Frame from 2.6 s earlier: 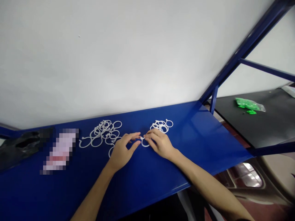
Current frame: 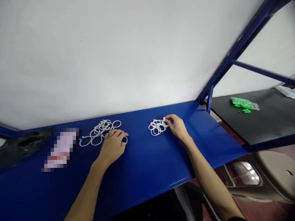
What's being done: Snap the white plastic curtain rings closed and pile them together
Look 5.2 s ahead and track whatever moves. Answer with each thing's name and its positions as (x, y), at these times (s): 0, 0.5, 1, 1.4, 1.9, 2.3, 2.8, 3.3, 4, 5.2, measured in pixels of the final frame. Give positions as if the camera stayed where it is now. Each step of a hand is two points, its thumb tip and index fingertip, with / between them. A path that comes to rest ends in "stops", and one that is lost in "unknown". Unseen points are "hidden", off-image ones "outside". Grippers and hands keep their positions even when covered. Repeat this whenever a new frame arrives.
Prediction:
white plastic curtain ring: (167, 122) (168, 126) (167, 124) (170, 130) stops
white plastic curtain ring: (124, 141) (127, 142) (134, 141) (138, 144) (141, 141) (142, 142) (162, 132) stops
white plastic curtain ring: (110, 138) (110, 138) (110, 138) (110, 138) (110, 138) (110, 138) hidden hidden (140, 142) (141, 144)
white plastic curtain ring: (114, 133) (114, 133) (114, 133) (114, 133) (114, 133) (114, 133) (116, 132) (117, 131) (125, 135) (125, 135)
left hand: (121, 141)/(128, 136) (126, 137)/(126, 139) (131, 136)/(131, 137) (137, 138)/(137, 140) (138, 140)/(140, 142) (139, 141)/(140, 143) (117, 137)/(117, 133) (120, 134)/(119, 134) (137, 138)/(139, 138) (138, 139)/(142, 140)
right hand: (166, 119)/(165, 119) (167, 122)/(166, 124) (163, 120)/(162, 120) (143, 146)/(138, 144) (144, 141)/(143, 141) (144, 140)/(141, 141) (162, 130)/(160, 130) (163, 128)/(160, 126) (145, 147)/(139, 138) (145, 145)/(142, 148)

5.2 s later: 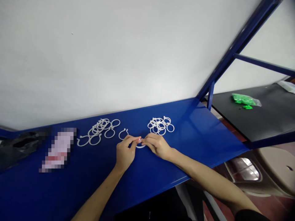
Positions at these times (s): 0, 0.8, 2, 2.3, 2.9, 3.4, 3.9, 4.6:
white plastic curtain ring: (141, 144) (168, 122) hidden hidden hidden hidden hidden hidden
white plastic curtain ring: (124, 134) (125, 133) (140, 139) (141, 138) (142, 142) (142, 140) (167, 124) hidden
white plastic curtain ring: (109, 133) (109, 133) (109, 133) (109, 133) (109, 133) (109, 133) (113, 134) (131, 138)
left hand: (138, 139)/(141, 139) (127, 135)/(127, 130) (146, 145)/(142, 137) (135, 135)/(137, 132) (139, 136)/(140, 132) (145, 142)/(139, 127) (117, 135)/(113, 135) (128, 135)/(127, 136)
right hand: (144, 145)/(142, 147) (165, 120)/(164, 120) (142, 140)/(138, 133) (144, 138)/(142, 133) (143, 140)/(141, 141) (144, 141)/(141, 142) (169, 121)/(167, 121) (148, 134)/(147, 131)

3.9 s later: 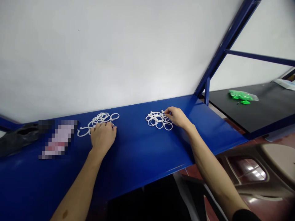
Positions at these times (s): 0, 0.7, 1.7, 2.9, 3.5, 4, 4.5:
white plastic curtain ring: (112, 126) (130, 129) (140, 131) (167, 113) hidden hidden hidden
white plastic curtain ring: (115, 116) (115, 116) (115, 116) (120, 124) (142, 126) (141, 127) (140, 131)
left hand: (116, 127)/(112, 127) (126, 127)/(126, 128) (138, 128)/(136, 133) (123, 124)/(124, 122) (137, 131)/(141, 132) (136, 125)/(138, 125) (135, 129)/(139, 128)
right hand: (166, 115)/(165, 115) (146, 124)/(145, 122) (144, 128)/(141, 130) (165, 110)/(165, 111) (144, 125)/(141, 122) (144, 125)/(143, 122) (143, 129)/(142, 133)

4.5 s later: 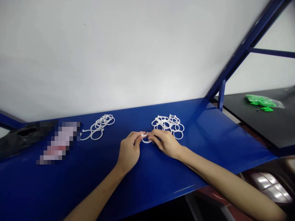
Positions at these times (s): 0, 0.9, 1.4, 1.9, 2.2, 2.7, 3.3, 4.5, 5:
white plastic curtain ring: (147, 138) (174, 118) hidden hidden hidden hidden hidden hidden hidden
white plastic curtain ring: (110, 120) (119, 125) (144, 133) (144, 133) (146, 136) (147, 142) (172, 117) hidden hidden
white plastic curtain ring: hidden hidden (122, 133) (122, 134) (122, 134) (122, 134) (124, 134) (144, 133) (144, 135)
left hand: (141, 134)/(146, 133) (118, 127)/(115, 127) (147, 140)/(143, 141) (142, 134)/(143, 129) (143, 134)/(144, 136) (143, 140)/(146, 144) (124, 131)/(124, 130) (141, 131)/(140, 131) (143, 132)/(141, 135)
right hand: (150, 136)/(149, 140) (173, 116)/(171, 116) (149, 136)/(149, 135) (150, 135)/(149, 137) (149, 136)/(148, 134) (151, 141)/(148, 145) (170, 116)/(168, 116) (150, 138)/(150, 128) (150, 136)/(149, 132)

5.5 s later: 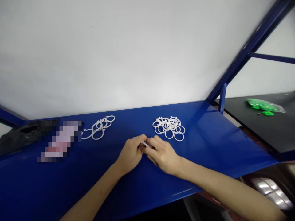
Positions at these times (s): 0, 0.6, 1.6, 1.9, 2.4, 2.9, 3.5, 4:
white plastic curtain ring: (146, 145) (148, 137) (167, 122) hidden hidden hidden hidden hidden
white plastic curtain ring: hidden hidden hidden hidden (126, 130) (137, 138) (139, 134) (142, 136)
left hand: (145, 140)/(146, 144) (145, 136)/(144, 136) (115, 127)/(115, 127) (114, 126)/(113, 120) (125, 126)/(125, 127) (137, 133)/(140, 131) (135, 133)/(143, 129) (140, 135)/(143, 129)
right hand: (148, 146)/(145, 147) (153, 137)/(149, 136) (164, 121)/(162, 113) (161, 123)/(158, 116) (162, 124)/(151, 121) (168, 114)/(151, 116) (153, 137)/(155, 140) (150, 139)/(149, 130)

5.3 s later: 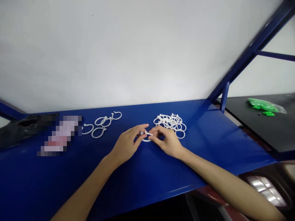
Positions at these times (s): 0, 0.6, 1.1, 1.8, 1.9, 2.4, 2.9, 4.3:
white plastic curtain ring: (147, 136) (148, 136) (168, 119) hidden hidden hidden hidden hidden
white plastic curtain ring: (117, 115) (117, 115) (117, 115) (146, 125) (148, 129) (148, 133) (148, 135) (167, 115)
bunch of white curtain rings: (103, 122) (103, 122) (103, 122) (103, 122) (103, 122) (103, 122) (103, 122) (132, 125)
left hand: (145, 134)/(148, 126) (145, 133)/(150, 136) (130, 123)/(129, 117) (143, 133)/(145, 135) (147, 137)/(149, 140) (145, 128)/(146, 132) (143, 130)/(143, 136) (133, 122)/(133, 118)
right hand: (149, 137)/(149, 134) (152, 136)/(151, 140) (167, 116)/(165, 116) (154, 128)/(152, 124) (152, 131)/(151, 127) (152, 134)/(148, 129) (152, 136)/(149, 135) (166, 115)/(164, 111)

